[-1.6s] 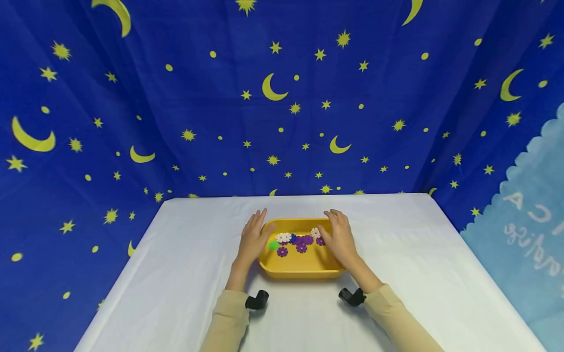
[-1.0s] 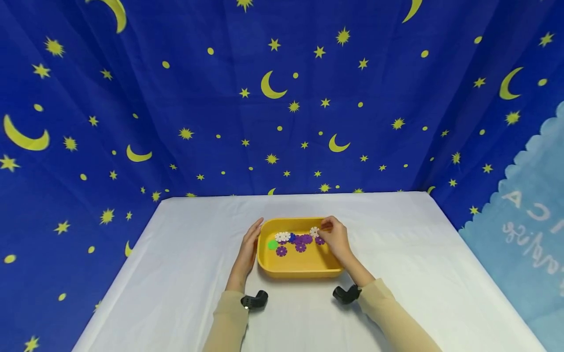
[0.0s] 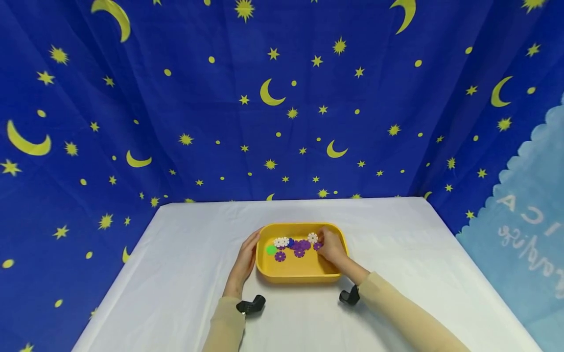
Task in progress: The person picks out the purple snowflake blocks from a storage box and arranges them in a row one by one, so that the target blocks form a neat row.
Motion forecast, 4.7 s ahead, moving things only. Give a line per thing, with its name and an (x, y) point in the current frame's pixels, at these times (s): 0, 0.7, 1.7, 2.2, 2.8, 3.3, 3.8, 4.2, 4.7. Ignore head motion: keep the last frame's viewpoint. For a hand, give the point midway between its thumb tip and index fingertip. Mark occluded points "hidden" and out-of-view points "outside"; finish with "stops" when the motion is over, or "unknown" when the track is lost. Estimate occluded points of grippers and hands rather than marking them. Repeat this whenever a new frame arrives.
purple snowflake block: (318, 245) (317, 244) (328, 230) (341, 228) (351, 231) (350, 240) stops
right hand: (317, 244) (317, 240) (328, 226) (343, 224) (353, 229) (351, 236) stops

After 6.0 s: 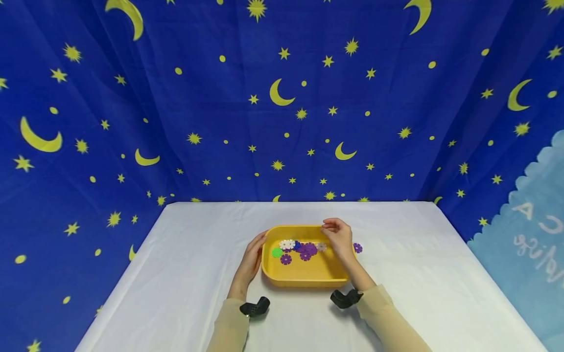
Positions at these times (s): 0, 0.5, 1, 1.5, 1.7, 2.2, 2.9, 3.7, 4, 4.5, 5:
purple snowflake block: (308, 248) (308, 248) (308, 248) (310, 249) (310, 249) (312, 242) (324, 237) (357, 232) (366, 236) (372, 242) (369, 246)
right hand: (320, 226) (313, 236) (310, 246) (308, 249) (308, 249) (307, 242) (319, 236) (354, 228) (365, 231) (370, 239) (365, 243)

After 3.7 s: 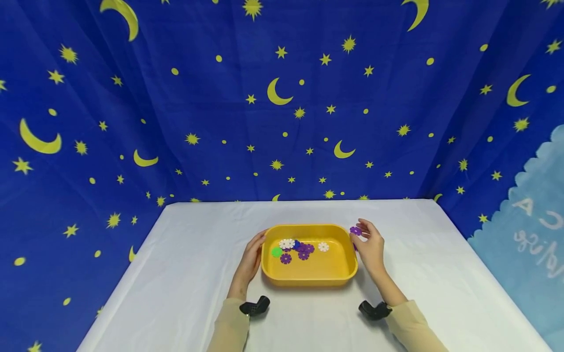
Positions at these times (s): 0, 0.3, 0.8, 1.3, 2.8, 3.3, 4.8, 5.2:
purple snowflake block: (356, 231) (365, 234) (372, 240) (369, 244) hidden (368, 246) stops
right hand: (353, 227) (364, 230) (369, 237) (365, 242) (356, 228) (333, 224) (306, 240) (305, 247)

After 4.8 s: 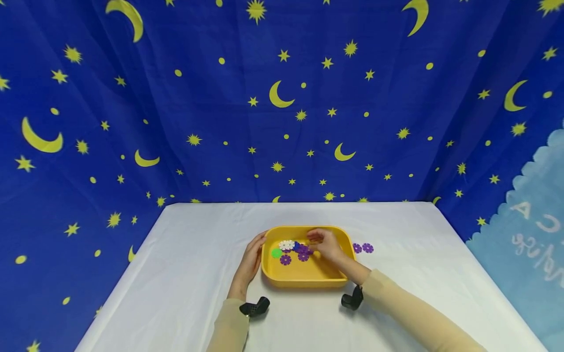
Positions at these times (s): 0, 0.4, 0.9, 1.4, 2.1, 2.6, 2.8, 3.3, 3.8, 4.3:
purple snowflake block: (308, 250) (309, 250) (309, 249) (308, 246) (314, 240) (332, 233) (343, 228) (361, 231) (372, 237) (380, 243)
right hand: (306, 242) (305, 248) (304, 250) (304, 247) (309, 239) (328, 232) (339, 227) (357, 230) (368, 236) (376, 241)

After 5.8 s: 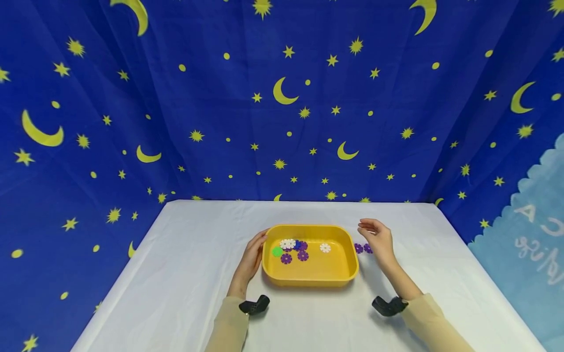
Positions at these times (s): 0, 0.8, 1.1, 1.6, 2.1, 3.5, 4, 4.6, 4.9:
purple snowflake block: (303, 256) (303, 256) (303, 256) (303, 256) (303, 256) (302, 252) (307, 244) (328, 233) (340, 231)
right hand: (358, 225) (319, 229) (309, 235) (301, 245) (298, 254) (295, 251) (301, 242) (322, 231) (335, 228)

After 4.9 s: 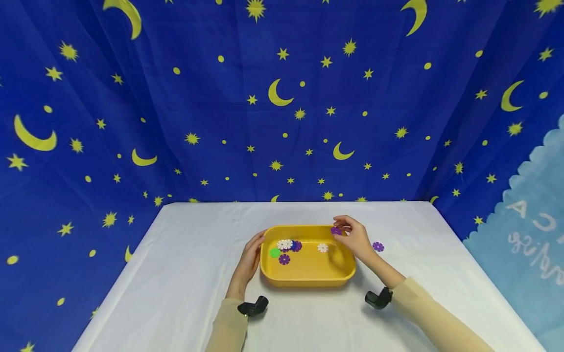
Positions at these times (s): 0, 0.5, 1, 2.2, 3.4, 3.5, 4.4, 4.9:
purple snowflake block: (337, 231) (361, 228) (377, 233) (389, 245) hidden hidden (387, 247) (387, 247)
right hand: (332, 228) (356, 224) (375, 229) (387, 243) (364, 229) (360, 229) (324, 229) (303, 234)

